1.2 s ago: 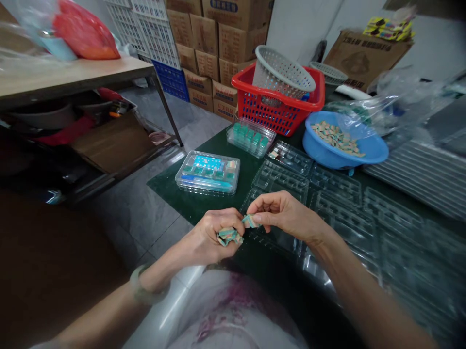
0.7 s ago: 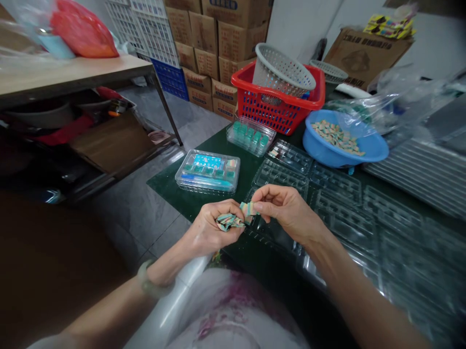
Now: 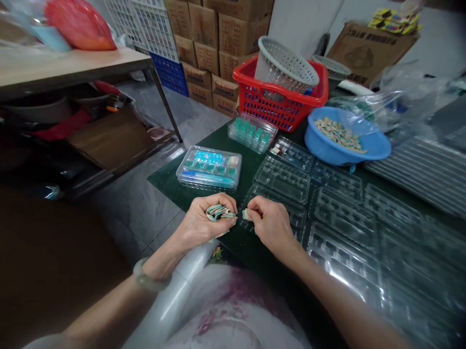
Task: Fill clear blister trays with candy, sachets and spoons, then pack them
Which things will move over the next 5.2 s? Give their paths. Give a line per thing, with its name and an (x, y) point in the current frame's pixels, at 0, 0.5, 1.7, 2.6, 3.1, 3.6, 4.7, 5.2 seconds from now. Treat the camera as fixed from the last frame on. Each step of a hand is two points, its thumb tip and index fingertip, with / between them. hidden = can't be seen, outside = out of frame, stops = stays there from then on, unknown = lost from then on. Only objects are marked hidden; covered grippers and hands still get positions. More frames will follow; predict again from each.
bunch of small green and peach sachets: (219, 212) (220, 213) (221, 220) (216, 216) (219, 215) (231, 216) (229, 215) (234, 219)
left hand: (237, 221)/(233, 217) (239, 218)/(233, 215) (241, 213)/(238, 209) (234, 207)/(231, 206) (234, 202)/(233, 204) (245, 197)/(243, 203) (241, 199)/(249, 205) (246, 200)/(253, 207)
right hand: (252, 210)/(250, 215) (257, 212)/(252, 213) (244, 209)/(244, 209) (251, 206)/(254, 210) (253, 209)/(254, 218) (251, 214)/(236, 205) (262, 201)/(256, 201) (261, 206)/(254, 199)

